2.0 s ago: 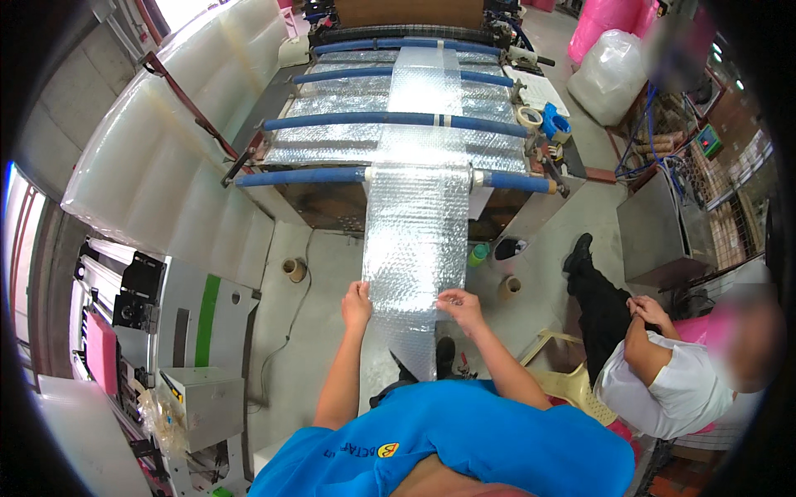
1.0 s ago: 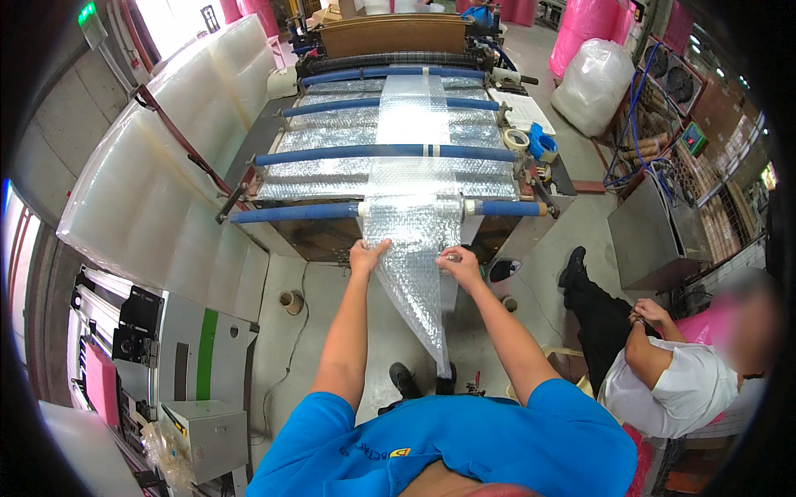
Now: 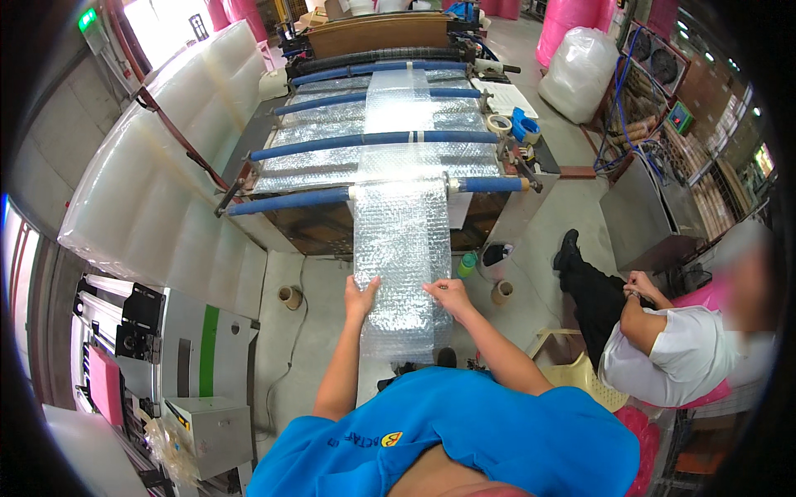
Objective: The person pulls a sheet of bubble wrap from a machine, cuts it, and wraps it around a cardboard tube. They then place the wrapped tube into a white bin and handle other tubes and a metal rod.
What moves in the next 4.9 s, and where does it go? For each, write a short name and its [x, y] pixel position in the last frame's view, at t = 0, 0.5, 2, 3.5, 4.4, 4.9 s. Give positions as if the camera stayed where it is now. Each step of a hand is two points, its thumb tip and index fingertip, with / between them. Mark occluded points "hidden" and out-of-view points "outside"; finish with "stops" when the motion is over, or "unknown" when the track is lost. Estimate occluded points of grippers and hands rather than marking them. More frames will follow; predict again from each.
clear bubble wrap sheet: [400, 224] [402, 219] [403, 161] [401, 183] [396, 156] [399, 117]
left hand: [378, 279]/[360, 278] [372, 283]/[356, 279] [359, 208]/[347, 214] [363, 234]/[361, 242] [351, 219]/[346, 221] [360, 163]/[362, 162]
right hand: [426, 288]/[431, 294] [423, 290]/[427, 293] [413, 218]/[417, 216] [428, 242]/[432, 250] [425, 228]/[426, 234] [430, 150]/[428, 159]

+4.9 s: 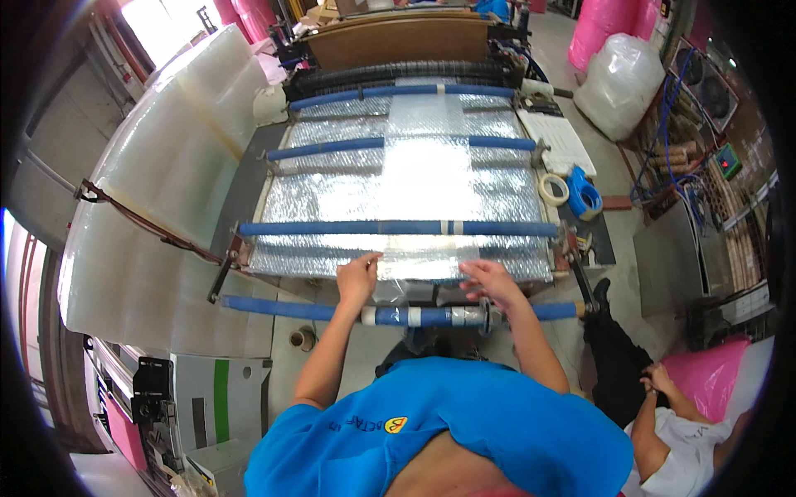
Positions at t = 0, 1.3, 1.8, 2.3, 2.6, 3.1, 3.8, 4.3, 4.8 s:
clear bubble wrap sheet: [427, 199] [423, 159] [429, 164] [424, 164] [428, 156] [430, 155] [430, 161] [429, 160] [426, 151]
left hand: [373, 263]/[377, 258] [402, 190]/[397, 197] [403, 194]/[395, 200] [401, 198]/[391, 203] [400, 173]/[387, 175] [392, 155]/[385, 163] stops
right hand: [469, 265]/[464, 270] [460, 198]/[462, 200] [460, 201]/[465, 204] [456, 201]/[459, 205] [454, 175]/[458, 180] unknown

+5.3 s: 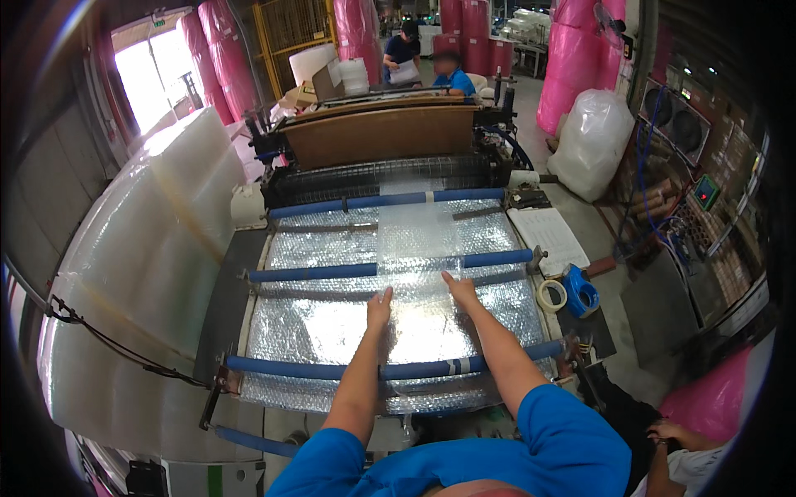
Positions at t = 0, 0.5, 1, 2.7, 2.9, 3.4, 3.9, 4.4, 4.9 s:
clear bubble wrap sheet: [419, 267] [423, 269] [419, 287] outside outside outside outside outside outside
left hand: [390, 289]/[385, 296] [384, 275]/[387, 286] [370, 299]/[373, 309] outside outside outside outside outside outside
right hand: [442, 274]/[452, 290] [451, 263]/[455, 269] [440, 289]/[447, 291] outside outside outside outside outside outside

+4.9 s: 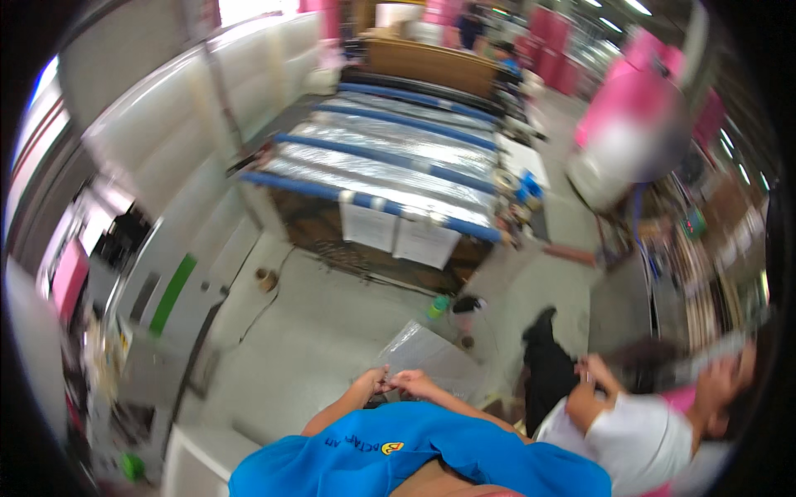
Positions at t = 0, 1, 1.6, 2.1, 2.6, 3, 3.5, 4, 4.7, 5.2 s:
clear bubble wrap sheet: [429, 360] [242, 400] [243, 425] [295, 395] [283, 363] [274, 372] [360, 352] [530, 339] [565, 328] [580, 382]
narrow clear plastic strip: hidden [258, 240] [38, 293] [75, 330] hidden hidden hidden hidden hidden hidden
left hand: [386, 365]/[387, 369] [217, 483]/[223, 490] [253, 440]/[262, 447] [269, 402]/[286, 404] [289, 357]/[310, 363] [289, 356]/[300, 362] [395, 348]/[403, 362] [539, 305]/[555, 312] [590, 294]/[591, 296] [605, 363]/[615, 365]
right hand: [398, 378]/[395, 380] [269, 187]/[269, 187] unknown

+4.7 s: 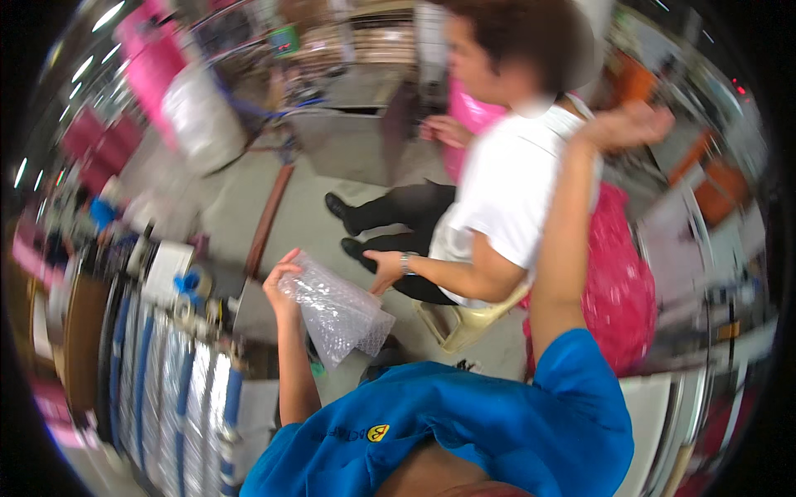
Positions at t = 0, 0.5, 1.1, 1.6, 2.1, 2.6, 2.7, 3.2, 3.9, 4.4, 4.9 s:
clear bubble wrap sheet: [336, 311] [408, 258] [401, 249] hidden hidden hidden hidden hidden hidden hidden hidden
yellow and black utility knife: outside outside outside outside outside outside outside outside outside outside [694, 454]
left hand: [297, 271]/[298, 271] [390, 226]/[395, 212] [385, 173]/[371, 175] [529, 280]/[524, 267] [588, 381]/[597, 367] [601, 403]/[615, 389] [615, 386]/[627, 371] [559, 457]/[572, 438] [635, 462]/[638, 450] [689, 438]/[687, 442] [687, 434]/[687, 435]
right hand: [644, 112]/[658, 113] [545, 373]/[546, 370] [499, 482]/[499, 482] [520, 491]/[520, 490] outside outside outside outside outside outside [689, 463]/[693, 456]

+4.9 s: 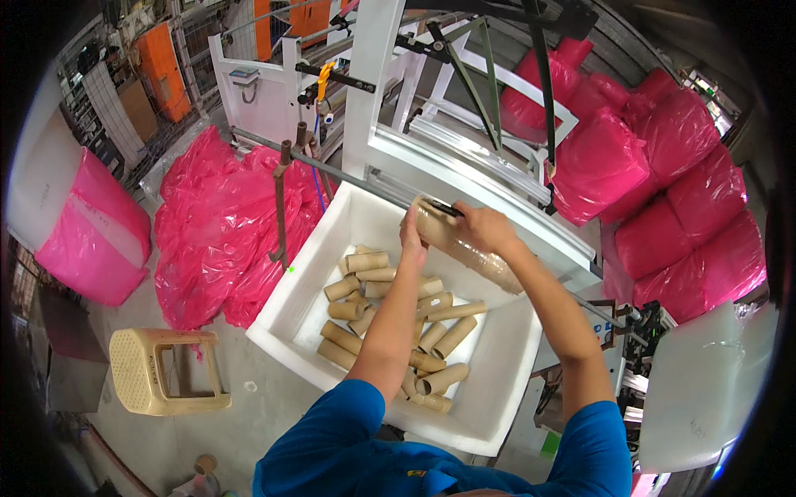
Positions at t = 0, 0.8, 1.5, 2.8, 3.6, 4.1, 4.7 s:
yellow and black utility knife: [445, 209] [551, 265] [519, 435] outside outside outside outside
long cardboard tube: [466, 246] [470, 241] [480, 246] [436, 235] stops
crumpled piece of clear tape: hidden hidden [502, 257] [379, 411] [576, 489] hidden hidden
left hand: [410, 203]/[421, 199] [408, 204]/[414, 199] [503, 283]/[515, 257] [376, 410]/[372, 397] [577, 495]/[583, 486] [571, 464]/[575, 458] [417, 306]/[411, 277]
right hand: [461, 220]/[456, 206] [566, 283]/[560, 272] [506, 444]/[506, 436] outside outside outside [486, 475]/[485, 472]

